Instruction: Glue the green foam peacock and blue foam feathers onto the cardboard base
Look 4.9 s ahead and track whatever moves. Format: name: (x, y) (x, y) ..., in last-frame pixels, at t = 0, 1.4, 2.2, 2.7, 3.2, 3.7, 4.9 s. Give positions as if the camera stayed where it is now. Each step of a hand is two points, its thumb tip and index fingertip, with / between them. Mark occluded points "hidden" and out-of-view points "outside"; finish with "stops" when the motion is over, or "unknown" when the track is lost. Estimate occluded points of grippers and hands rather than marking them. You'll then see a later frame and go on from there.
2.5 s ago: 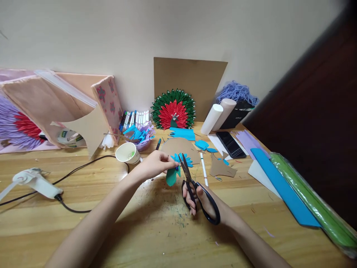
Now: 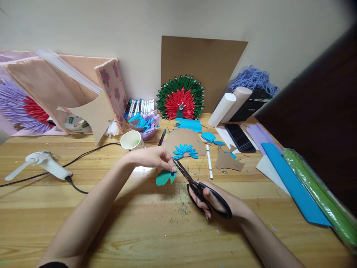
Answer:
green foam peacock: (165, 177) (164, 174) (167, 171) (167, 167) (177, 154) (169, 143) (188, 148)
black scissors: (199, 191) (198, 187) (198, 187) (199, 184) (230, 159) (228, 160) (232, 160)
left hand: (177, 171)/(174, 177) (175, 168)/(171, 173) (178, 163)/(172, 168) (177, 158)/(173, 163) (179, 147)/(179, 148) (171, 136)/(166, 127) (162, 161)/(157, 173)
right hand: (207, 190)/(199, 203) (209, 188)/(194, 196) (205, 192)/(197, 195) (208, 188)/(196, 193) (221, 154)/(224, 162) (229, 159)/(235, 163) (190, 148)/(195, 148)

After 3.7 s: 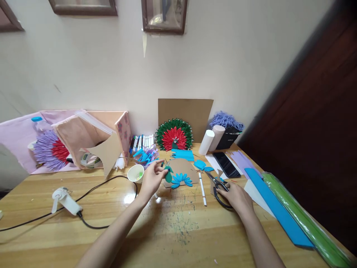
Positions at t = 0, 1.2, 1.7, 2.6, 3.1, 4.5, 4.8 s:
green foam peacock: (168, 175) (184, 178) (183, 180) (188, 179) (185, 179) (182, 178) (181, 178)
left hand: (169, 169)/(165, 161) (163, 190)/(160, 202) (165, 185)/(166, 184) (138, 181)/(140, 176) (183, 182)/(184, 187) (182, 181)/(181, 186) (182, 180)/(181, 185)
right hand: (219, 186)/(225, 190) (185, 177)/(190, 177) (185, 181)/(189, 179) (191, 180)/(197, 181) (188, 181)/(193, 183) (185, 183)/(187, 183) (185, 184)/(185, 180)

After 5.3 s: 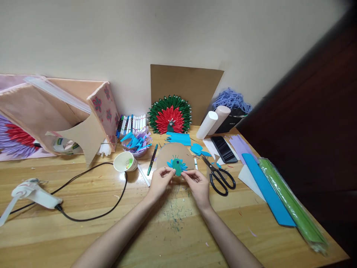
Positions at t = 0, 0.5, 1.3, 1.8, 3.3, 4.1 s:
left hand: (177, 170)/(176, 175) (169, 168)/(169, 172) (165, 167)/(166, 175) stops

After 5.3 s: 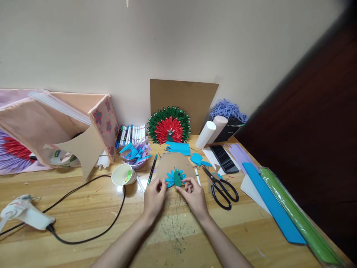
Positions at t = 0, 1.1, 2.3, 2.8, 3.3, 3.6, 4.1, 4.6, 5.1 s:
green foam peacock: (177, 179) (172, 182) (172, 182) (171, 183) (171, 184) (172, 183) (174, 186) (173, 190) (180, 190)
small blue foam sheet with a cut edge: (178, 148) (178, 148) (178, 148) (184, 146) (191, 143) (194, 149) stops
left hand: (166, 180)/(167, 189) (169, 181)/(169, 186) (168, 181)/(169, 182) (167, 181)/(169, 184) (168, 181)/(169, 184) (169, 181)/(170, 183) (171, 186)/(171, 185) (171, 190)/(170, 189) (177, 187)/(176, 186)
right hand: (177, 186)/(182, 183) (176, 190)/(176, 184) (184, 170)/(179, 169) (191, 150)/(189, 149) (192, 147)/(194, 144) (194, 171)/(192, 172) (206, 190)/(202, 186) (208, 187)/(203, 185) (191, 192)/(188, 191)

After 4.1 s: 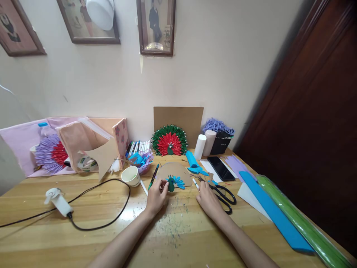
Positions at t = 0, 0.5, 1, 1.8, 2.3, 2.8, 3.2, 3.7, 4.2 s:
green foam peacock: (171, 185) (169, 186) (176, 187) (176, 183) (176, 182) (177, 184) (179, 180) (174, 183) (174, 183)
left hand: (168, 183)/(168, 185) (167, 185)/(168, 186) (173, 183)/(173, 185) (173, 179)/(173, 182) (172, 179)/(172, 182) (174, 181)/(173, 184) (166, 177)/(167, 177) (166, 180)/(167, 177) (168, 183)/(169, 179)
right hand: (202, 193)/(198, 189) (202, 189)/(199, 188) (185, 189)/(184, 190) (179, 189)/(181, 185) (181, 190)/(182, 190) (182, 187)/(181, 188) (180, 183)/(183, 186) (176, 188)/(177, 186) (175, 189)/(176, 188)

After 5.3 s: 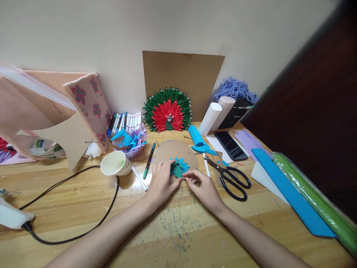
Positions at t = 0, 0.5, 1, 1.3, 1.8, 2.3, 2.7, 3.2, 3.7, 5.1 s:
green foam peacock: (177, 170) (178, 169) (178, 170) (178, 170) (179, 169) (177, 170) (156, 199) (20, 261) outside outside
white hot glue gun: (11, 214) (11, 214) (11, 214) (11, 214) (11, 214) (11, 214) (11, 214) (11, 214) (9, 208) (32, 233)
left hand: (179, 178)/(178, 162) (181, 178)/(180, 161) (181, 177)/(179, 160) (180, 176)/(178, 162) (180, 177)/(181, 168) (180, 179)/(179, 163) (155, 216)/(157, 194) (20, 262)/(36, 259) outside outside
right hand: (186, 178)/(182, 177) (187, 179)/(183, 179) (187, 179)/(183, 179) (187, 179)/(183, 179) (187, 179)/(183, 180) (188, 176)/(187, 176) (158, 206)/(170, 195) (58, 241)/(73, 225) outside/(8, 227) (21, 256)/(43, 254)

